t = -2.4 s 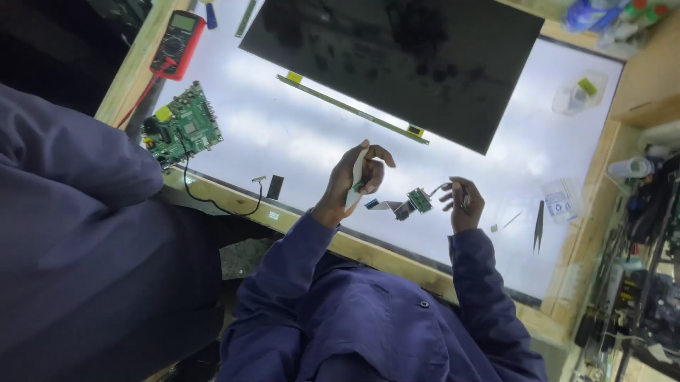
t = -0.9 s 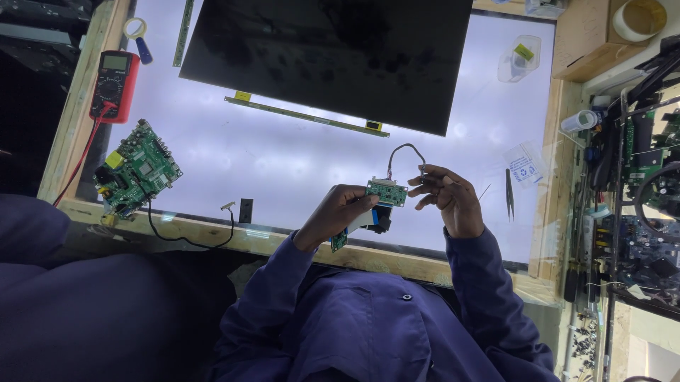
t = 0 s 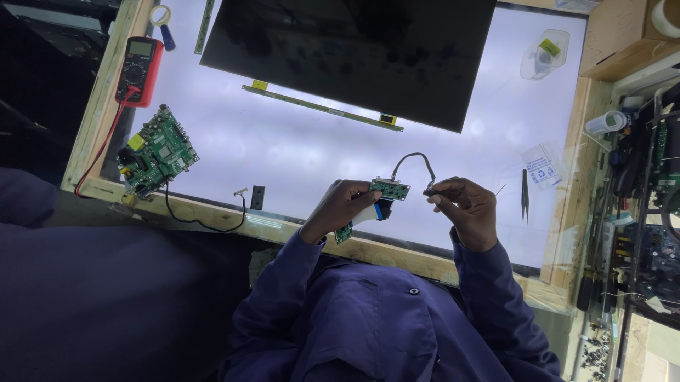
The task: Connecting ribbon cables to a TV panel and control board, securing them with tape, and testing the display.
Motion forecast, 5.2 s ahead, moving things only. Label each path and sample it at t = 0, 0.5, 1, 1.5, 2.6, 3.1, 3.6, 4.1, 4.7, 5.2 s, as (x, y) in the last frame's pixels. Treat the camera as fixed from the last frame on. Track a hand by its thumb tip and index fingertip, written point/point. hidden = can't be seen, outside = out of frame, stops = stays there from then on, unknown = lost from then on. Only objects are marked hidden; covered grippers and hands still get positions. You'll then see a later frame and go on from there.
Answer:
small green board with long folded grey ribbon cable: (389, 190) (387, 189) (390, 195) (416, 185) (405, 192) (389, 177) (422, 214) (435, 212) (454, 221) outside
wide green board with short white ribbon cable: (345, 230) (344, 229) (360, 237) (374, 244) (380, 244) (373, 232) (377, 247) (389, 240) (395, 235) (368, 230)
short black wire harness with white connector: (415, 155) (420, 159) (406, 211) (419, 223) (422, 211) (427, 205) (420, 252) (440, 246) hidden hidden
left hand: (377, 193)/(382, 199) (372, 189)/(373, 193) (379, 189)/(382, 175) (405, 200)/(399, 201) (397, 193)/(394, 219) (380, 180)/(381, 206) (421, 217)/(394, 223) (426, 202)/(428, 203) (454, 218)/(454, 209) (413, 200)/(420, 190)
right hand: (431, 197)/(433, 189) (428, 200)/(434, 178) (396, 200)/(400, 200) (424, 195)/(417, 201) (409, 211)/(424, 191) (415, 203)/(433, 187) (417, 224)/(442, 240) (450, 213)/(448, 228) (452, 232)/(464, 241) outside

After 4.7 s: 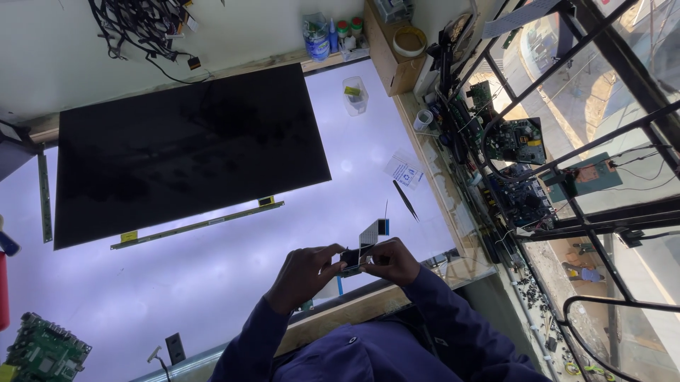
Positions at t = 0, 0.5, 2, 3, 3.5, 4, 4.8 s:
small green board with long folded grey ribbon cable: (352, 261) (471, 106) (476, 100) hidden hidden hidden hidden
wide green board with short white ribbon cable: (306, 306) (282, 315) (291, 309) (305, 279) (242, 274) (191, 342) outside
short black wire harness with white connector: hidden hidden hidden (321, 286) (319, 303) (328, 300) hidden
left hand: (344, 262)/(343, 253) (306, 265)/(310, 252) (300, 256)/(310, 260) (282, 259)/(295, 262) (236, 283)/(233, 260) (198, 358)/(182, 350) outside
right hand: (359, 269)/(372, 271) (468, 108)/(473, 111) (470, 107)/(486, 92) (312, 293)/(315, 290) (313, 280)/(309, 282) (313, 280)/(309, 282) unknown

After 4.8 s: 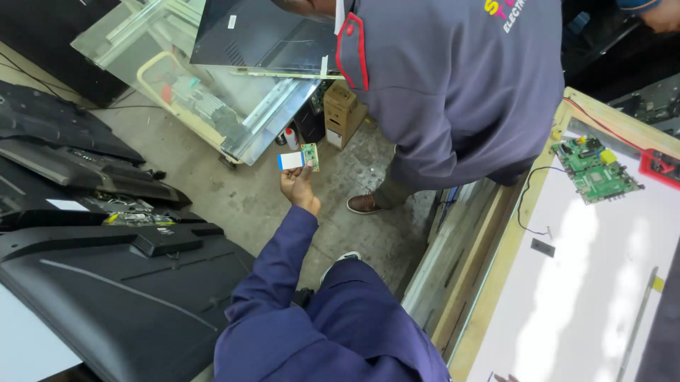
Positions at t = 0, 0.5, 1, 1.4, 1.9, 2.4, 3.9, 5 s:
wide green board with short white ribbon cable: (307, 157) (309, 145) (374, 163) (417, 193) (458, 314) (467, 334) outside outside
narrow green board with short white ribbon cable: hidden hidden hidden hidden hidden hidden (521, 294) (570, 369)
short black wire harness with white connector: hidden hidden outside (478, 377) (458, 358) (443, 355) outside outside
left hand: (314, 157)/(297, 164) (316, 144)/(297, 151) (373, 168)/(357, 155) (409, 198)/(401, 181) (461, 310)/(468, 299) (479, 333)/(486, 322) (511, 294)/(534, 288) (600, 370)/(586, 365)

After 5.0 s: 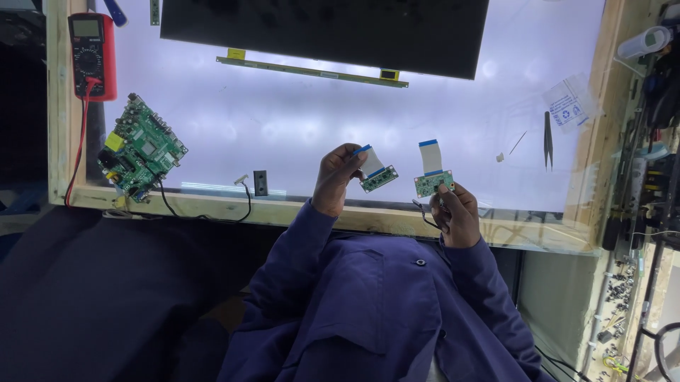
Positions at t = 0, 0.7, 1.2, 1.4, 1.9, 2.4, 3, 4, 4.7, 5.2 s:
wide green board with short white ribbon cable: (433, 183) (439, 189) (441, 191) (444, 193) (565, 111) outside outside hidden hidden hidden
narrow green board with short white ribbon cable: (377, 176) (409, 202) (411, 196) (413, 196) hidden hidden hidden hidden (414, 224) (436, 233)
short black wire harness with white connector: (427, 220) (446, 225) (460, 226) (462, 227) (532, 153) hidden hidden (476, 199) (420, 240) (445, 221)
left hand: (365, 153)/(365, 154) (437, 203)/(429, 193) (434, 193)/(429, 197) (435, 192)/(430, 196) (412, 182)/(415, 179) (394, 174)/(399, 172) (393, 170)/(399, 170) (453, 170)/(458, 166) (395, 181)/(431, 168) (436, 234)/(444, 222)
right hand: (443, 186)/(431, 188) (445, 195)/(435, 197) (463, 199)/(455, 198) (458, 200)/(456, 203) (565, 134)/(561, 133) outside outside (501, 176)/(492, 138) (426, 212)/(417, 210) (438, 220)/(429, 223)

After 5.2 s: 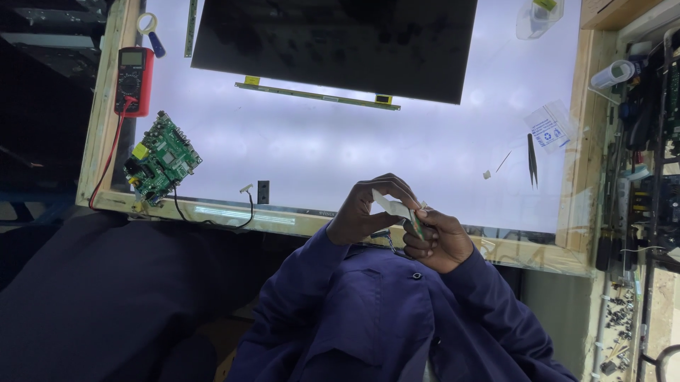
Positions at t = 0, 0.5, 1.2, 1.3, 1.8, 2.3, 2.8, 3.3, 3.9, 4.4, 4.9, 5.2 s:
narrow green board with short white ribbon cable: (412, 220) (421, 197) (424, 205) (424, 204) (422, 200) (425, 199) (422, 199) (422, 200) (415, 195) (402, 195) (399, 205) (384, 202)
short black wire harness with white connector: (423, 212) (417, 240) (421, 234) (421, 234) (421, 233) (423, 231) (418, 233) (417, 236) (405, 229) (404, 236) (404, 252) (394, 246)
left hand: (410, 216)/(416, 205) (408, 201)/(401, 202) (417, 203)/(420, 198) (414, 201)/(417, 199) (413, 200)/(416, 196) (413, 201)/(419, 195) (421, 197)/(418, 201) (421, 199)/(418, 205) (418, 192)/(412, 200) (404, 188)/(406, 195) (391, 186)/(400, 197) (373, 185)/(376, 205)
right hand: (418, 213)/(408, 212) (440, 217)/(429, 244) (428, 212)/(421, 234) (430, 215)/(423, 235) (427, 213)/(425, 233) (428, 209)/(426, 229) (425, 210)/(422, 232) (425, 212)/(417, 231) (423, 209)/(416, 231) (416, 210)/(408, 220) (413, 209)/(407, 225) (417, 174)/(405, 190)

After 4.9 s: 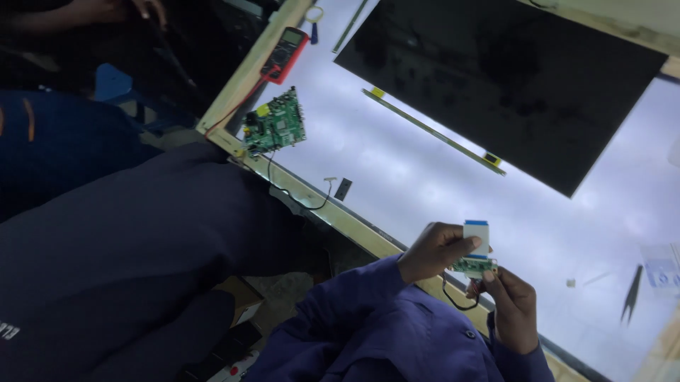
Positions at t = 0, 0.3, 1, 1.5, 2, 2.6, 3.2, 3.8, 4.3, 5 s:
narrow green board with short white ribbon cable: (475, 261) (456, 251) (411, 229) (417, 224) (418, 220) (424, 185) (425, 179) stops
short black wire harness with white connector: (460, 307) (447, 296) (408, 268) (412, 260) (400, 244) (408, 204) (406, 193) stops
large black TV panel: (499, 74) (499, 74) (486, 63) (490, 80) (494, 107) (445, 130) stops
left hand: (478, 240)/(480, 254) (458, 231)/(450, 250) (419, 201)/(419, 225) (423, 201)/(431, 216) (420, 204)/(406, 220) (432, 165)/(420, 172) (431, 154)/(433, 151) stops
right hand: (486, 272)/(471, 284) (501, 241)/(479, 250) (467, 138)/(480, 121) (467, 158)/(479, 136) (474, 181)/(485, 157) (432, 181)/(426, 188) (435, 170)/(429, 179) stops

